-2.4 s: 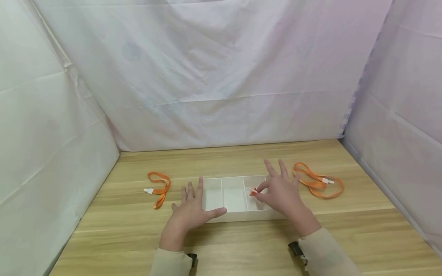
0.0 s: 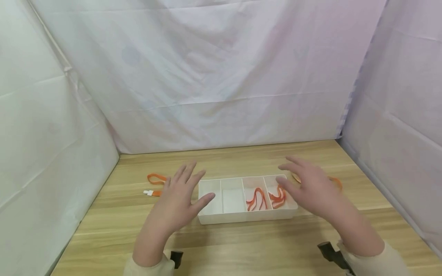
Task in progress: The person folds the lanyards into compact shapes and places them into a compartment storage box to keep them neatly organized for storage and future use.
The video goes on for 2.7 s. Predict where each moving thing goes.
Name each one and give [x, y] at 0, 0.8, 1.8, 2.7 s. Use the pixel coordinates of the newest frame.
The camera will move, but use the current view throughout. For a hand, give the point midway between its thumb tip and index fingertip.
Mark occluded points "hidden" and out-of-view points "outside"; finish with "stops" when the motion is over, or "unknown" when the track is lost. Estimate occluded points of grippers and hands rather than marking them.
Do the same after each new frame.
orange lanyard with white clip: [334, 182] [308, 181] [307, 181] [301, 178]
right hand: [278, 175] [309, 174] [324, 185] [304, 172]

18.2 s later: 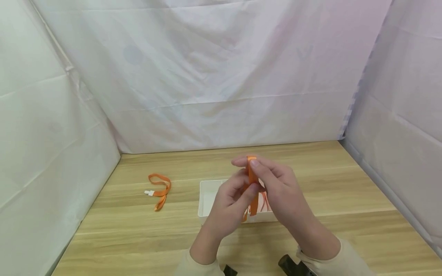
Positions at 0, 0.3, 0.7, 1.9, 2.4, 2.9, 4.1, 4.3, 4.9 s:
orange lanyard with white clip: [253, 185] [252, 181] [253, 178] [254, 172] [259, 168] [258, 169] [255, 175] stops
left hand: [262, 190] [260, 190] [259, 193] [250, 193] [242, 193] [249, 194] [250, 166] [249, 162] [244, 178]
right hand: [243, 164] [244, 162] [250, 158] [252, 150] [260, 143] [258, 144] [248, 159] [248, 164] [251, 161]

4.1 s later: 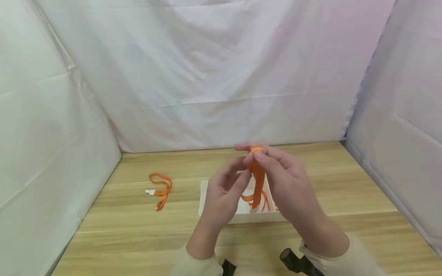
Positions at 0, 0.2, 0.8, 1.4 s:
left hand: [252, 167] [251, 163] [245, 179] unknown

